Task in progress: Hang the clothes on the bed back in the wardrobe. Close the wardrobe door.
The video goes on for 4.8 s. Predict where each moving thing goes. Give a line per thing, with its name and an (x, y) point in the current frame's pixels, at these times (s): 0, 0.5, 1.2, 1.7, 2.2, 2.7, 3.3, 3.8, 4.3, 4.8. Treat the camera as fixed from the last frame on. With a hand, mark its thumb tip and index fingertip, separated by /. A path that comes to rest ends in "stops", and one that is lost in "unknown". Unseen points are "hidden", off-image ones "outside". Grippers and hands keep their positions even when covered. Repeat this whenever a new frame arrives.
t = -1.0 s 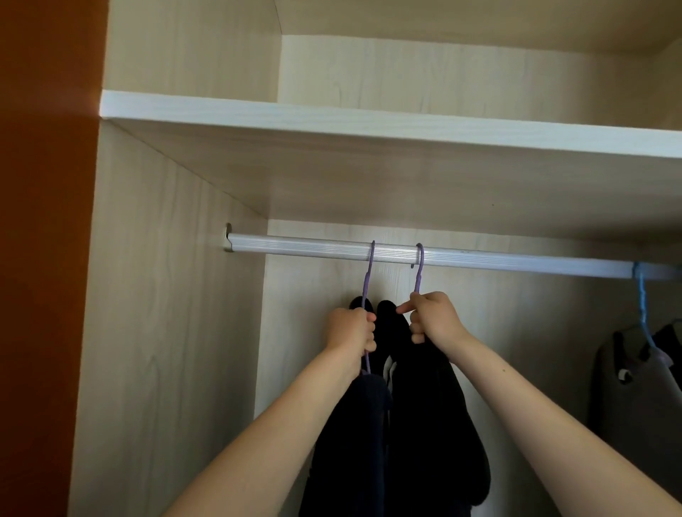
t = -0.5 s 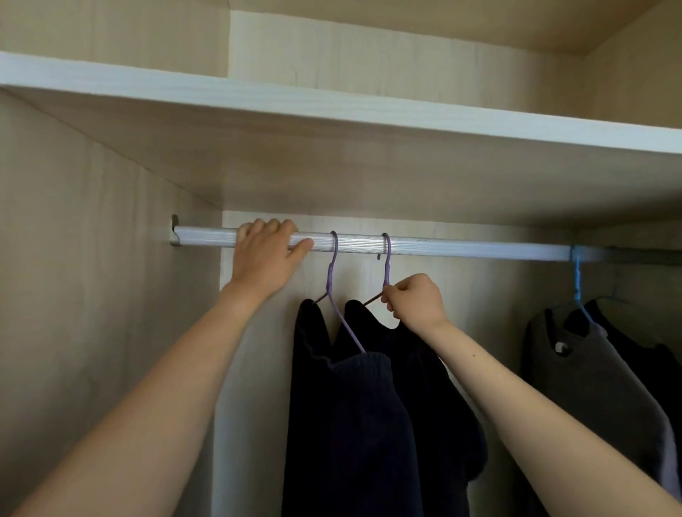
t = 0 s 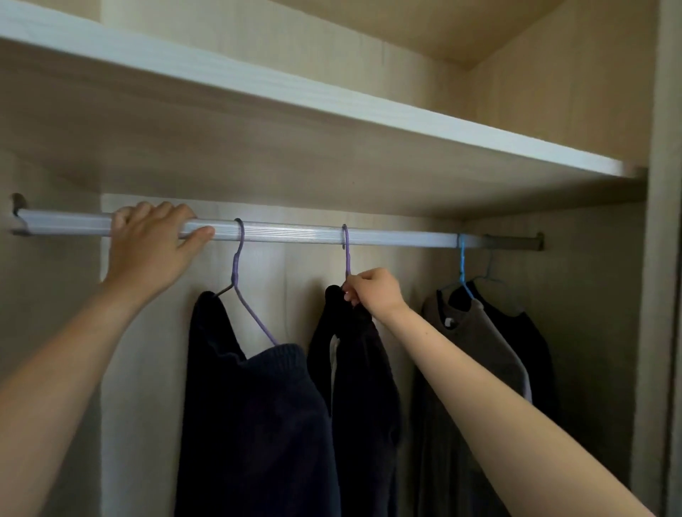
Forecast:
gray cat sweatshirt on blue hanger: (469, 410) (468, 414) (425, 408) (484, 511) stops
black top on teal hanger: (522, 357) (522, 357) (522, 357) (522, 369) (495, 342) (549, 493) stops
left hand: (209, 230)/(189, 228) (207, 229)/(185, 228) (204, 228)/(184, 226) (210, 229)/(187, 227) (209, 229)/(190, 227) (193, 231)/(187, 215) outside outside outside outside
right hand: (355, 280)/(347, 296) (467, 306)/(466, 309) (426, 313)/(421, 306) (494, 297)/(505, 289) (492, 313)/(487, 310) (504, 278)/(494, 270) outside outside outside outside

